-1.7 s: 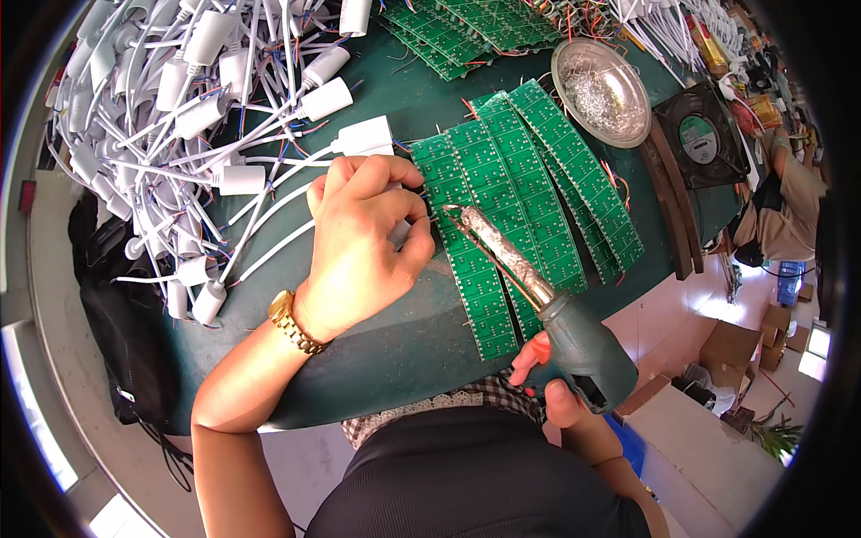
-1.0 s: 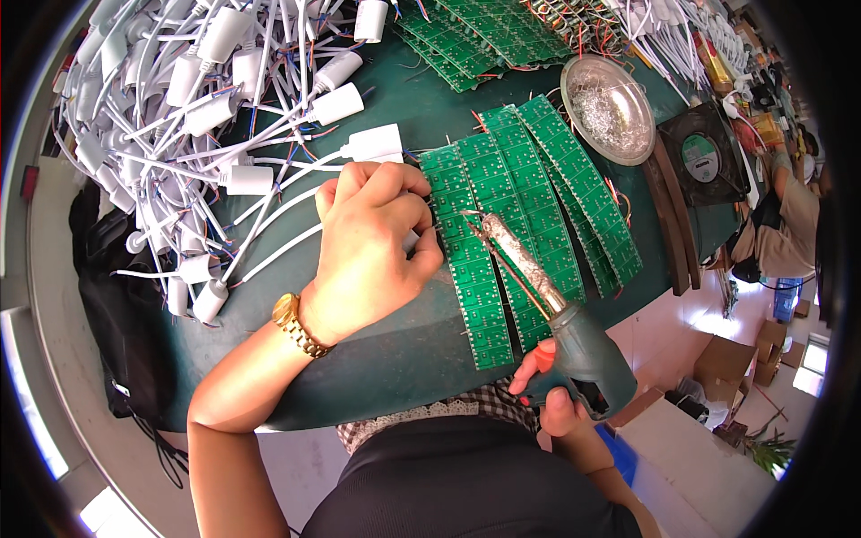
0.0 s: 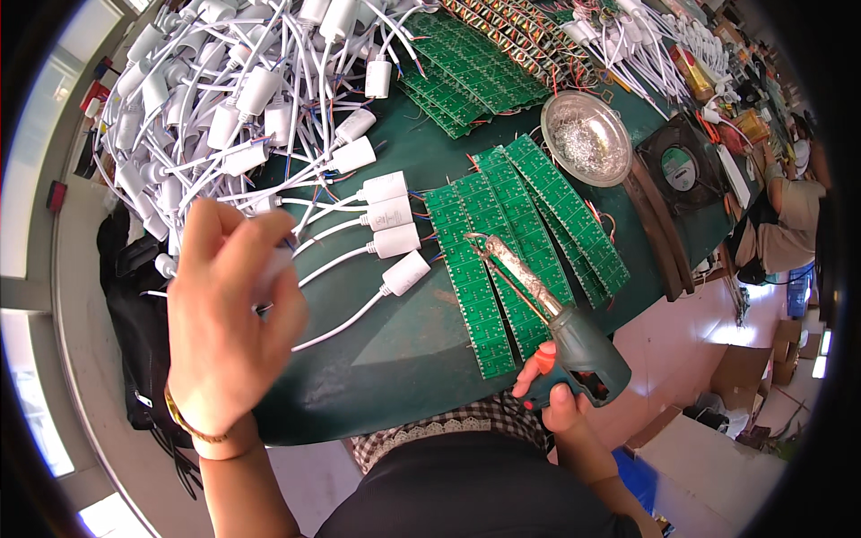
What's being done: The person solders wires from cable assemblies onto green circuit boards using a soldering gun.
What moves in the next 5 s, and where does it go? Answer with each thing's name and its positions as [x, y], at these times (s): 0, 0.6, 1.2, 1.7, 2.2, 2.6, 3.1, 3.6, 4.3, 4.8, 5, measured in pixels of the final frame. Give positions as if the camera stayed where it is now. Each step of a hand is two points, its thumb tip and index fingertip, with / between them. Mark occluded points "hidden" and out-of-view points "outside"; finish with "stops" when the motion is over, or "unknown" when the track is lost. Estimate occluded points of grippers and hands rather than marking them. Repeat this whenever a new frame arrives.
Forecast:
dark green soldering gun: [577, 339] [570, 343] [563, 352] [562, 360] [537, 379] [555, 371] [565, 365] [575, 359] [544, 374] [561, 375] [576, 364]
white cable assembly: [273, 269] hidden hidden [412, 290] [416, 291] [417, 292] [407, 292] [411, 295] [414, 291] stops
left hand: [282, 281]/[296, 235] [427, 291]/[437, 278] [426, 296]/[432, 282] [422, 285]/[428, 277] [422, 282]/[427, 273] [422, 281]/[429, 273] [415, 289]/[415, 277] [423, 294]/[431, 286] [426, 282]/[425, 280] stops
right hand: [559, 390]/[546, 341] [548, 398]/[534, 345] [543, 406]/[526, 350] [537, 412]/[525, 375] [507, 426]/[511, 391] [525, 418]/[524, 387] unknown

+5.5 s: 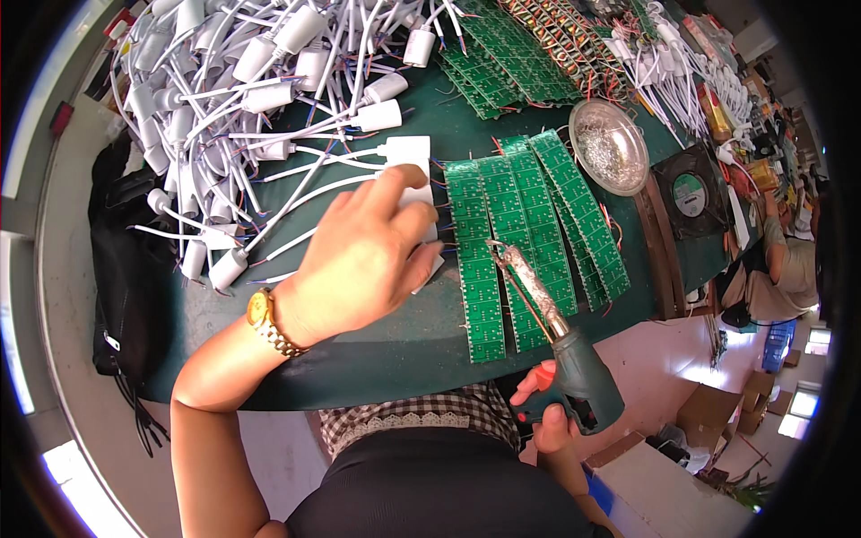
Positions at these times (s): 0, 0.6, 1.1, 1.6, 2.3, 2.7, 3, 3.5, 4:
dark green soldering gun: [577, 363] [579, 369] [598, 351] [591, 355] [593, 349] [595, 353] [555, 372] [526, 377] [551, 380]
white cable assembly: hidden [394, 157] [412, 224] [386, 239] [419, 276] [415, 275] [414, 275] [419, 278] [421, 277]
left hand: [407, 234]/[415, 215] [193, 106]/[217, 75] [380, 220]/[421, 179] [409, 271]/[437, 259] [431, 289]/[446, 276] [427, 281]/[433, 282] [425, 268]/[429, 264] stops
right hand: [549, 410]/[542, 362] [546, 413]/[541, 362] [569, 398]/[563, 353] [566, 398]/[558, 350] [565, 390]/[558, 344] [565, 394]/[560, 348] [524, 408]/[524, 368] [494, 416]/[497, 392] [512, 417]/[515, 386]

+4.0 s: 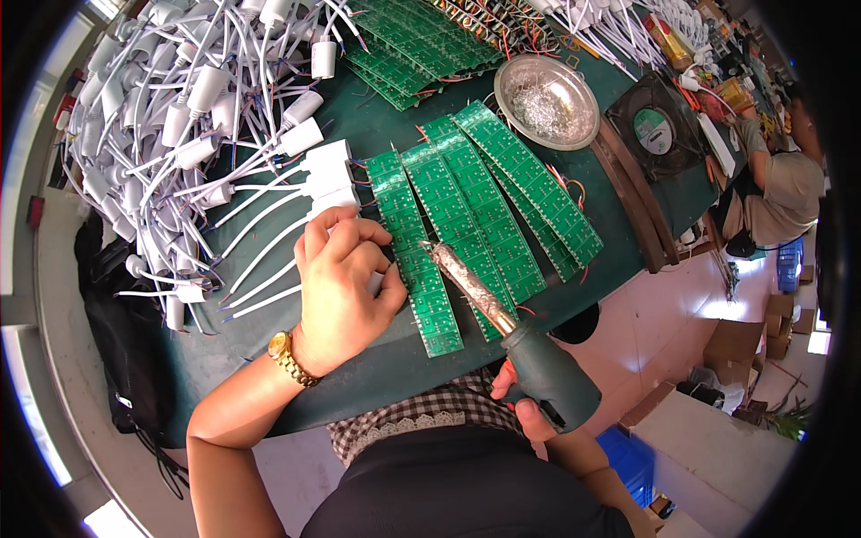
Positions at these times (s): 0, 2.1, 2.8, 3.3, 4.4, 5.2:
dark green soldering gun: [535, 360] [547, 314] [534, 352] [519, 354] [573, 325] [582, 325]
white cable assembly: [375, 284] hidden hidden hidden [381, 276] [354, 256]
left hand: [380, 272]/[377, 272] [387, 273]/[392, 266] [385, 273]/[386, 272] [385, 271]/[387, 269] [346, 302]/[344, 300] [316, 107]/[312, 82]
right hand: [501, 406]/[499, 374] [539, 389]/[487, 324] [503, 407]/[504, 370] [495, 410]/[498, 376] [546, 378]/[543, 327] [551, 375]/[552, 329]

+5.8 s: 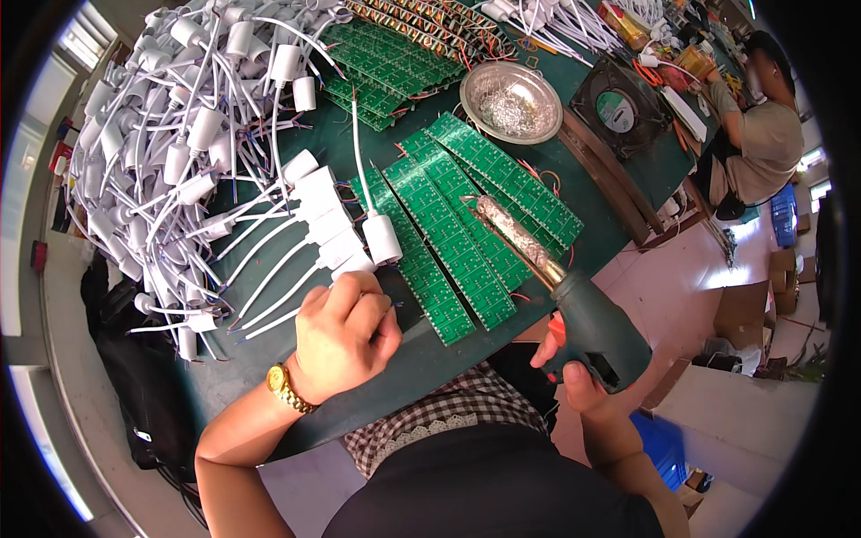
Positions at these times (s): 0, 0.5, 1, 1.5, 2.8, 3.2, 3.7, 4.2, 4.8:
dark green soldering gun: [587, 312] [545, 354] [546, 368] [534, 382] [531, 379] [550, 368] [564, 355] [572, 339] [584, 329]
white cable assembly: [300, 167] [300, 167] [300, 167] [300, 167] [300, 167] [300, 167] [300, 167] [300, 167] [247, 177]
left hand: [382, 316]/[387, 306] [375, 292]/[380, 282] [391, 295]/[386, 286] [392, 299]/[387, 289] [394, 294]/[389, 282] [389, 291]/[389, 285] [397, 294]/[391, 281] [358, 269]/[353, 251] [207, 283]/[216, 263]
right hand: [559, 368]/[547, 338] [519, 398]/[515, 381] [513, 428]/[509, 393] [510, 425]/[507, 395] [509, 422]/[512, 398] [523, 417]/[518, 397] [531, 418]/[524, 359] [540, 399]/[530, 347] [555, 380]/[545, 332]

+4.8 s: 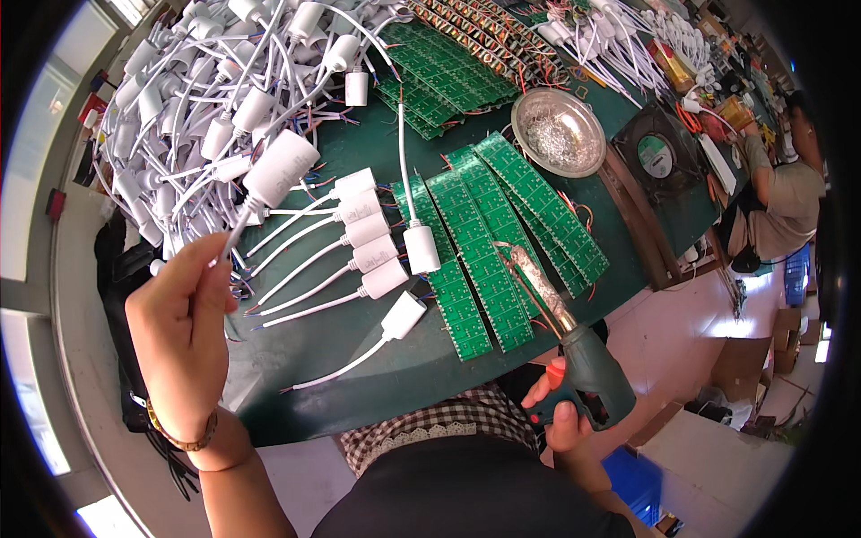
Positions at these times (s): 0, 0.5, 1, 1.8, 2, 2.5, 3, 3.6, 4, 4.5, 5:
dark green soldering gun: [591, 360] [601, 343] [544, 292] [562, 318] [554, 326] [569, 357] [573, 397] [586, 391] [574, 405] [571, 409] [560, 417]
white cable assembly: [281, 168] [409, 357] [392, 372] [396, 349] [397, 343] [400, 328] [417, 330] hidden hidden hidden hidden
left hand: [229, 272]/[240, 253] [391, 376]/[415, 351] [391, 385]/[412, 368] [431, 348]/[435, 344] [424, 343]/[433, 332] [409, 329]/[412, 329] [418, 329]/[420, 325] [417, 323]/[416, 315] stops
right hand: [556, 406]/[553, 358] [562, 394]/[554, 345] [517, 346]/[501, 303] [519, 370]/[516, 319] [512, 382]/[510, 326] [517, 414]/[518, 351] [529, 437]/[535, 392] [541, 432]/[549, 390] [531, 444]/[535, 401] [526, 447]/[525, 421] [519, 442]/[528, 424]

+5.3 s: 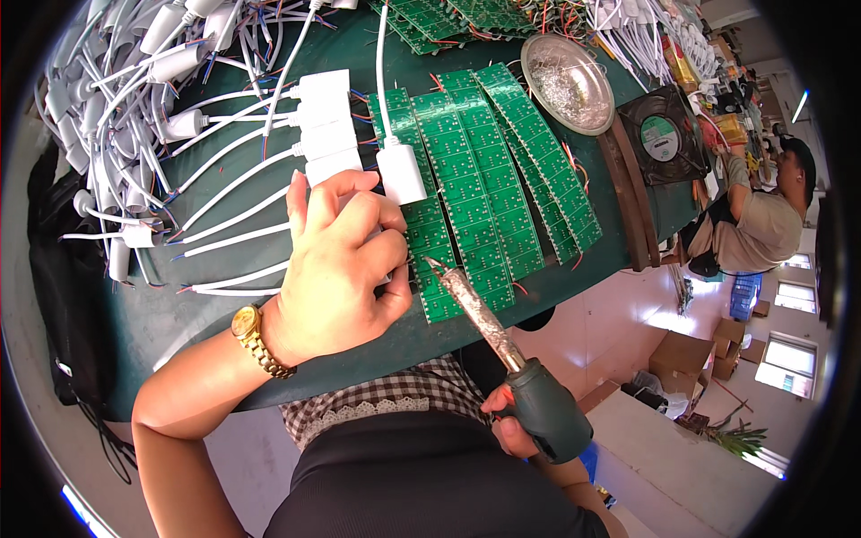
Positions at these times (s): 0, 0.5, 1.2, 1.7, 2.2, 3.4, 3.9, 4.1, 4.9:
dark green soldering gun: [540, 397] [535, 390] [553, 391] [560, 365] [558, 357] [542, 354] [533, 408] [527, 406] [520, 410]
white cable assembly: hidden [381, 282] hidden hidden [361, 273] hidden hidden hidden hidden
white cable assembly: outside outside outside outside outside [381, 322] hidden hidden hidden
right hand: [500, 422]/[500, 399] [491, 428]/[491, 397] [499, 424]/[502, 384] [509, 405]/[516, 359] [513, 395]/[519, 350] [501, 396]/[500, 365] [494, 431]/[495, 405] [488, 428]/[488, 412] [478, 424]/[479, 411]

